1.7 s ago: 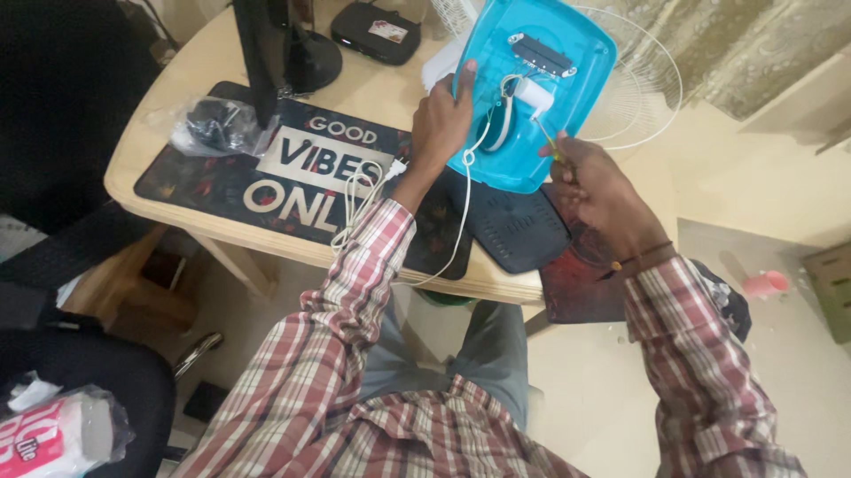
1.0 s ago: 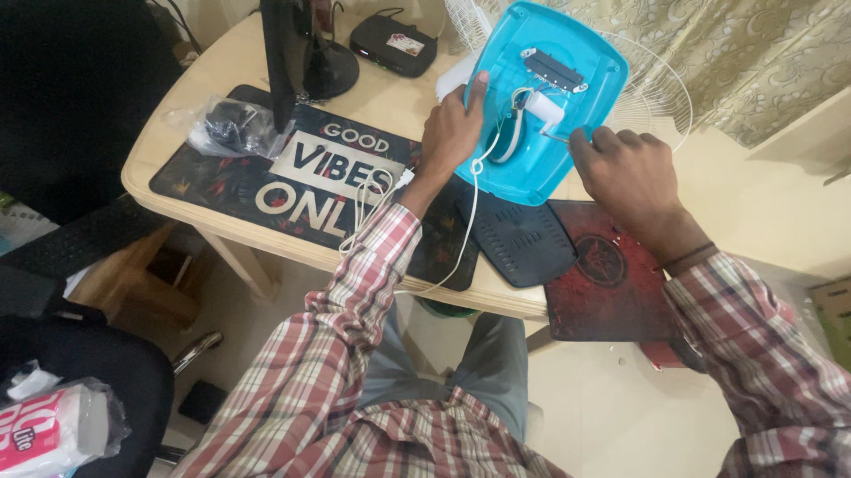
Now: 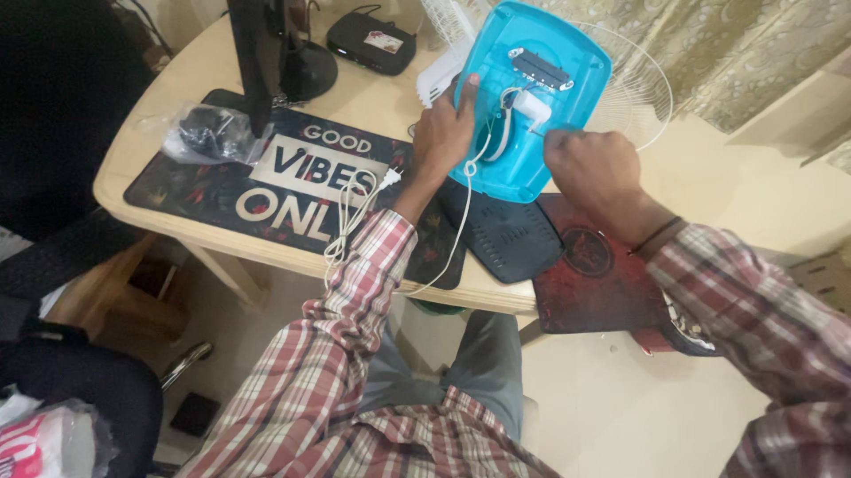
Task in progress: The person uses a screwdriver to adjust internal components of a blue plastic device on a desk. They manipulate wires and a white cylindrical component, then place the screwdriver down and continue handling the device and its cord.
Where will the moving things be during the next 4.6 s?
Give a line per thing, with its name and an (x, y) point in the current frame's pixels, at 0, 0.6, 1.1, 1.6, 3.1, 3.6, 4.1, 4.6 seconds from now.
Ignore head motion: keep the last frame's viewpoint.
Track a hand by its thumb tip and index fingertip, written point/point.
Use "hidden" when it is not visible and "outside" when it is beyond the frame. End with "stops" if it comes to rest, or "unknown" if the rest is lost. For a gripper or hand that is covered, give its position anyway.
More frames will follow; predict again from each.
yellow-handled screwdriver: (548, 137) (555, 148) (543, 166) (556, 140) (539, 137) (549, 151) (543, 161) (541, 166)
left hand: (474, 80)/(464, 82) (489, 89)/(473, 100) (475, 88)/(463, 93) (461, 72)/(453, 88) (468, 73)/(457, 91) (481, 83)/(463, 94) (481, 85)/(465, 92) (469, 78)/(456, 92)
right hand: (566, 156)/(571, 147) (548, 147)/(556, 169) (545, 156)/(540, 174) (560, 153)/(562, 136) (560, 156)/(563, 152) (548, 150)/(563, 157) (545, 154)/(530, 170) (545, 155)/(525, 162)

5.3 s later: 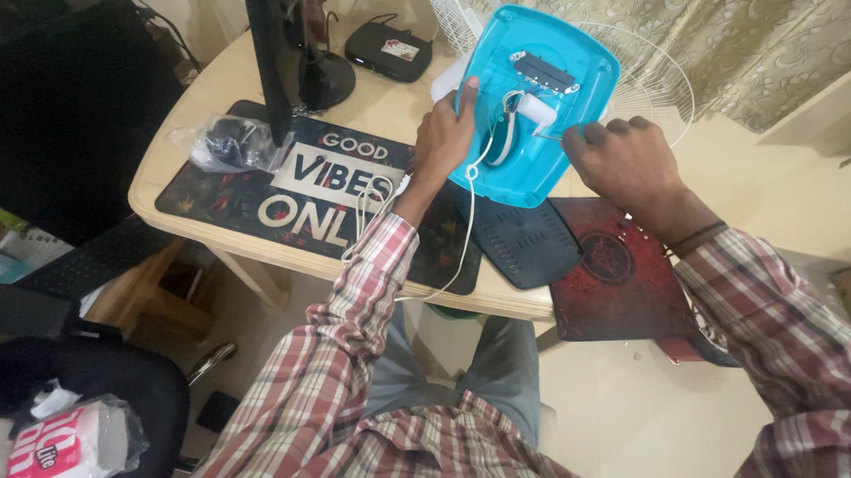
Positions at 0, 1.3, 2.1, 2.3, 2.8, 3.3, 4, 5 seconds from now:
table fan with blue plastic base: (533, 104) (552, 123) (536, 150) (539, 156) (530, 163) (534, 134) (542, 127) (549, 124)
yellow-handled screwdriver: (565, 139) (576, 164) (639, 216) (636, 223) (621, 215) (591, 216) stops
white power cord with plug: (371, 215) (371, 215) (371, 215) (371, 215) (371, 215) (371, 215) (371, 215) (422, 282)
black plastic base cover: (525, 242) (525, 242) (525, 242) (525, 242) (525, 242) (525, 242) (532, 248) (544, 256)
left hand: (474, 81)/(468, 100) (505, 105)/(485, 110) (480, 143)/(473, 149) (483, 152)/(475, 145) (475, 155)/(469, 156) (473, 113)/(470, 119) (480, 107)/(472, 103) (520, 145)/(486, 89)
right hand: (581, 152)/(585, 145) (561, 158)/(567, 177) (628, 224)/(615, 214) (620, 231)/(617, 213) (605, 219)/(624, 206) (580, 224)/(587, 211) (509, 304)/(519, 273) (492, 221)/(477, 223)

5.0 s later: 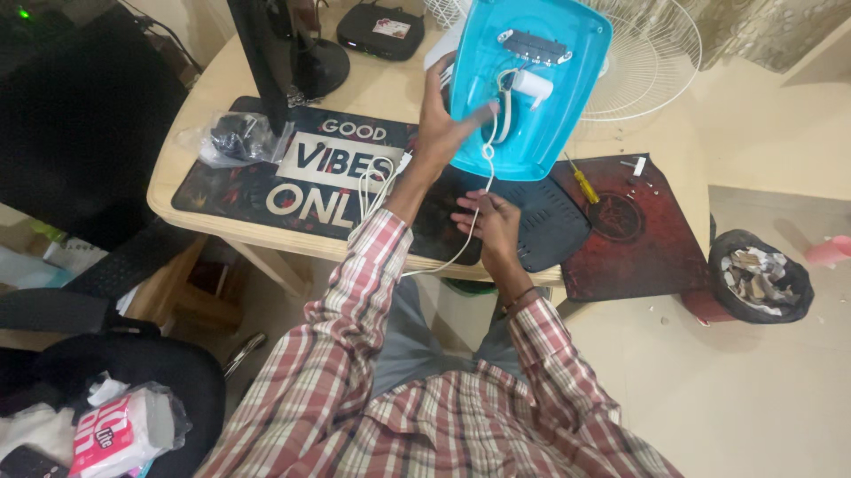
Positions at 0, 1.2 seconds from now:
left hand: (496, 109)/(458, 53) (485, 143)/(450, 48)

